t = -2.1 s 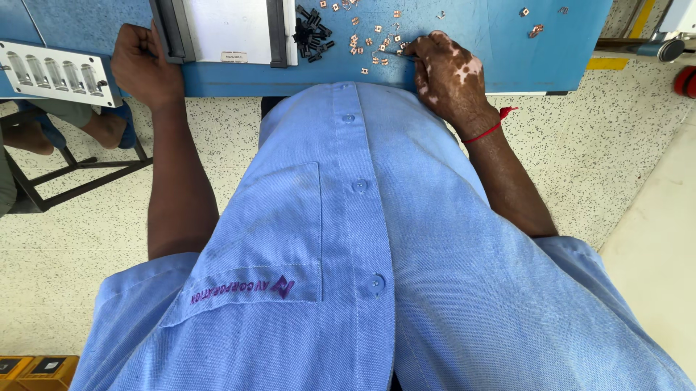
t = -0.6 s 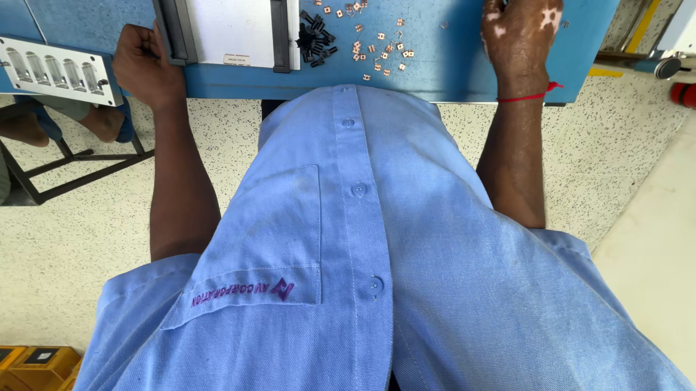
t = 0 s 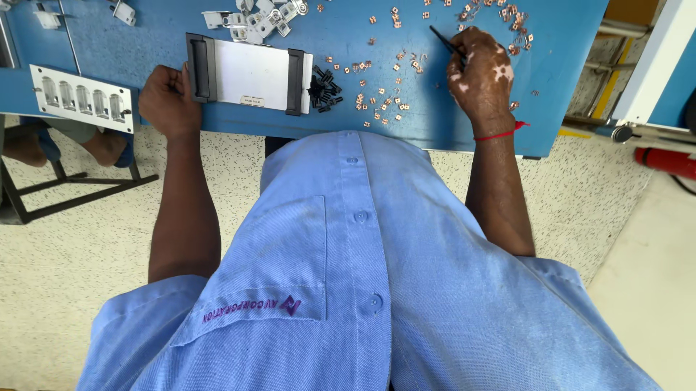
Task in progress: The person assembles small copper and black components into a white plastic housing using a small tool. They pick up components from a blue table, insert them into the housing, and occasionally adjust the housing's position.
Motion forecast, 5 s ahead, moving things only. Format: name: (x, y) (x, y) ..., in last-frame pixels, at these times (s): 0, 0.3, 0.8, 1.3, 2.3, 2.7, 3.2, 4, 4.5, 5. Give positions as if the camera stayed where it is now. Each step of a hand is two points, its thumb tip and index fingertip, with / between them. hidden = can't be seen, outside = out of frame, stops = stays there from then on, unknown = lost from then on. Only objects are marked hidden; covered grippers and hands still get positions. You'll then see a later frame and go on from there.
black tweezers: (447, 42) (429, 25) (420, 36) (432, 71) (401, 55) (422, 61) (354, 71) (354, 75) (367, 71) (450, 39)
left hand: (183, 64)/(180, 86) (186, 63)/(181, 86) (183, 61)/(179, 86) (181, 60)/(178, 87) (176, 67)/(174, 95) stops
right hand: (459, 58)/(457, 48) (446, 41)/(443, 36) (437, 49)/(431, 44) (451, 77)/(447, 72) (403, 64)/(409, 52) (411, 69)/(413, 64) (363, 84)/(365, 71) (353, 88)/(368, 76) (371, 84)/(379, 81) (446, 50)/(447, 51)

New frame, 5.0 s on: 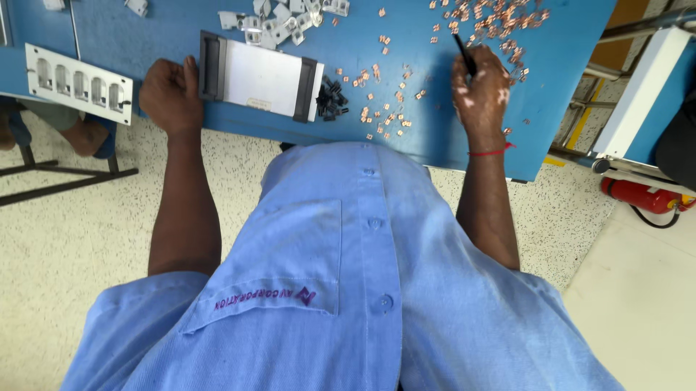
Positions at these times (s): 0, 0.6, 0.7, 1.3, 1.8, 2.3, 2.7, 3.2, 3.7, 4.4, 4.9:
black tweezers: (464, 54) (420, 84) (426, 87) (394, 141) (359, 136) (421, 111) (447, 115) (450, 123) stops
left hand: (187, 55)/(181, 81) (186, 56)/(182, 82) (186, 57)/(180, 83) (187, 61)/(180, 86) (185, 59)/(178, 84) (169, 51)/(168, 75) (309, 61)/(306, 55) (358, 96)/(357, 76) (366, 91)/(363, 76) (358, 60)/(360, 49) (362, 55)/(368, 46)
right hand: (460, 64)/(461, 66) (417, 98)/(426, 89) (417, 100)/(429, 95) (387, 149)/(390, 133) (367, 141)/(370, 131) (420, 114)/(426, 112) (450, 122)/(453, 114) stops

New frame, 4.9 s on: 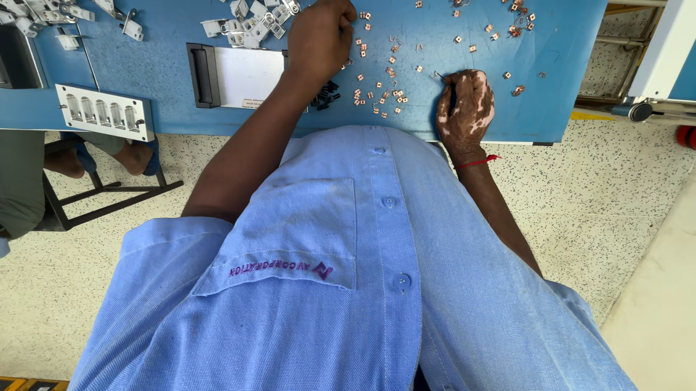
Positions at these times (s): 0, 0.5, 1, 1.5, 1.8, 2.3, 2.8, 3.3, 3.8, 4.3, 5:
left hand: (348, 29)/(351, 19) (357, 34)/(354, 29) (370, 55)/(362, 48) (333, 53)/(333, 47) (350, 61)/(353, 53) (351, 53)/(347, 36) (337, 54)/(338, 40) (337, 48)/(344, 41) (353, 46)/(353, 34) (342, 23)/(344, 9) (349, 27)/(348, 23)

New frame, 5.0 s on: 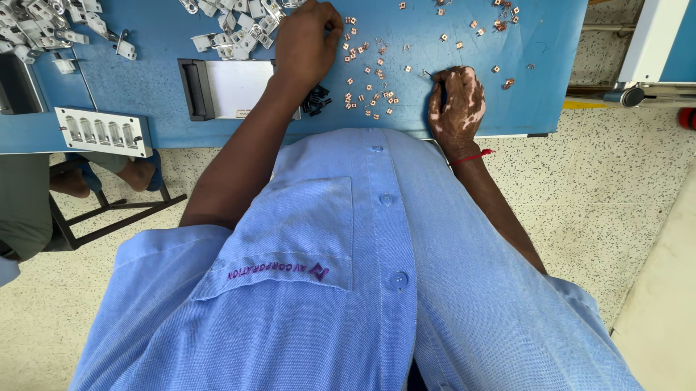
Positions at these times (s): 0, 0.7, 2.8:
black tweezers: (440, 87) (419, 95) (392, 47)
left hand: (337, 32)/(336, 28) (334, 52)/(333, 45) (337, 7)/(336, 9)
right hand: (440, 85)/(439, 80) (413, 93)/(416, 86) (390, 53)/(398, 45)

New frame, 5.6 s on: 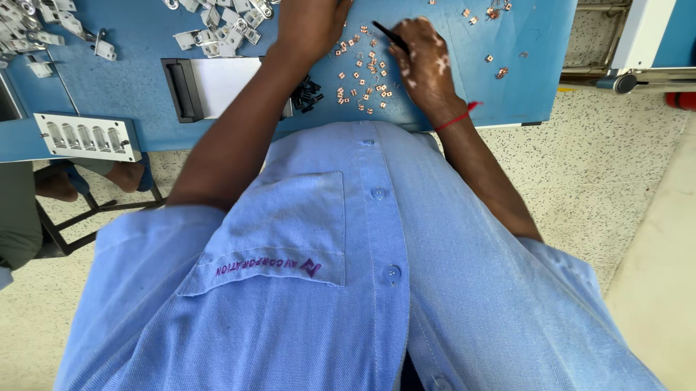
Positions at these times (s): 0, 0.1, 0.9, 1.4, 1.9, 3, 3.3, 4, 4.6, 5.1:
black tweezers: (391, 36) (363, 20) (464, 11) (471, 13) (446, 56) (472, 69) (456, 60) (434, 69) (383, 87) (362, 47)
right hand: (394, 43)/(394, 36) (373, 30)/(372, 18) (449, 11)/(458, 7) (473, 23)/(462, 14) (444, 66)/(453, 53) (458, 77)/(468, 72) (447, 69)/(460, 55) (419, 68)/(429, 67) (373, 87)/(379, 83) (358, 51)/(361, 40)

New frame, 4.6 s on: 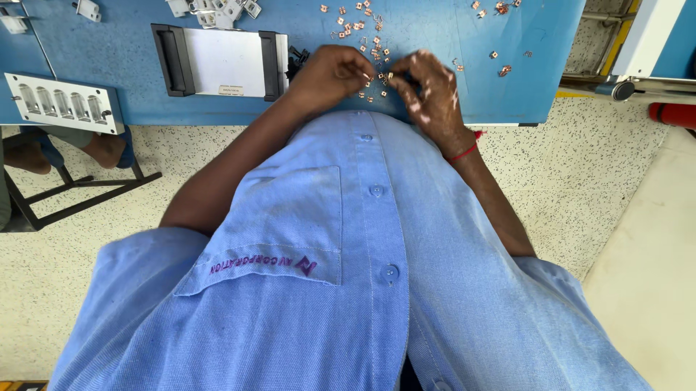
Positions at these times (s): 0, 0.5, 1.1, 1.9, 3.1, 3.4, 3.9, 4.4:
black tweezers: (400, 77) (380, 34) (465, 74) (432, 68) (380, 30) (533, 39) (514, 51) (475, 40)
left hand: (365, 83)/(371, 77) (352, 55)/(352, 42) (319, 65)/(329, 45) (332, 65)/(334, 50) (322, 60)/(319, 48) (322, 56)/(319, 45) (272, 14)/outside (94, 47)/(87, 37)
right hand: (390, 76)/(396, 73) (375, 37)/(379, 26) (452, 83)/(465, 65) (428, 68)/(434, 68) (382, 38)/(381, 28) (524, 38)/(525, 40) (500, 54)/(507, 53) (464, 52)/(480, 39)

